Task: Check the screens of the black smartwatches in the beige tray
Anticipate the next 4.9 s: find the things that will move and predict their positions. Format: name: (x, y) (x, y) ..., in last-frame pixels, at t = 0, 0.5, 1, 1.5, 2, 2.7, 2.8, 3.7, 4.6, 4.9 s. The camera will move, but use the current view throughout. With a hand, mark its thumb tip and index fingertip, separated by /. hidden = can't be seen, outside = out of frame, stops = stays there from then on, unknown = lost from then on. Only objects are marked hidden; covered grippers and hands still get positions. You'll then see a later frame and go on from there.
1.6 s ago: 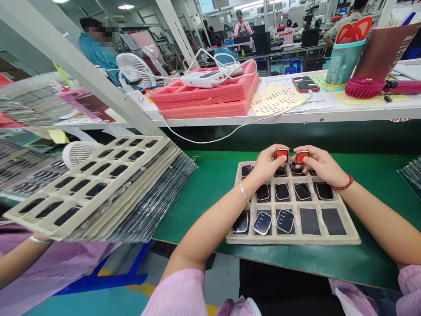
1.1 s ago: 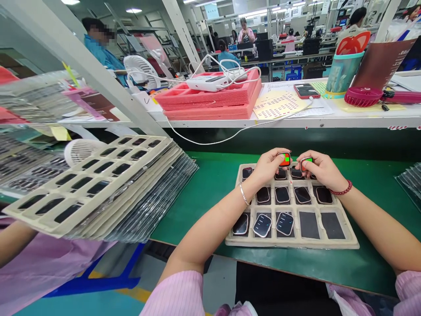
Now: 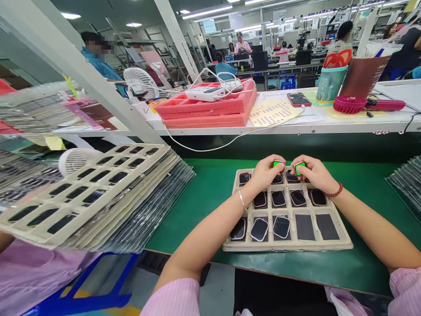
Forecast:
black smartwatch: (300, 168) (298, 165) (296, 164) (296, 165) (295, 164) (298, 160) (297, 156) (298, 164) stops
left hand: (285, 165)/(285, 163) (283, 169)/(286, 160) (282, 169)/(285, 153) (282, 170)/(285, 153) (279, 171)/(285, 155) (286, 170)/(283, 152) (284, 161)/(284, 156) (283, 170)/(287, 154) (283, 171)/(289, 158) (282, 172)/(288, 159)
right hand: (294, 169)/(291, 166) (294, 171)/(291, 162) (295, 173)/(290, 159) (294, 172)/(288, 160) (296, 173)/(288, 159) (293, 166)/(292, 151) (299, 157)/(292, 156) (293, 172)/(291, 161) stops

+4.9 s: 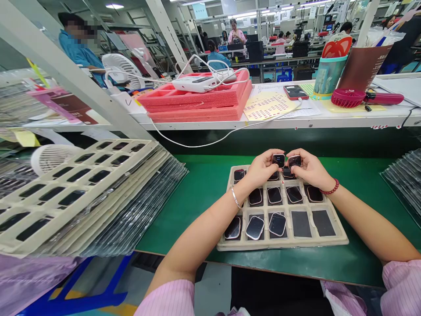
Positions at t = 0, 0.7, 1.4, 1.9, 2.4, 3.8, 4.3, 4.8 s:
black smartwatch: (278, 161) (276, 161) (278, 162) (277, 160) (371, 303) (284, 157) (238, 200) (262, 175)
black smartwatch: (295, 162) (294, 163) (295, 163) (294, 161) (294, 159) (304, 155) (395, 190) (346, 173)
right hand: (292, 169)/(288, 159) (291, 166)/(287, 159) (291, 169)/(287, 161) (292, 170)/(286, 159) (297, 154)/(287, 150) (304, 161)/(296, 147) (389, 199)/(333, 159) (339, 184)/(321, 155)

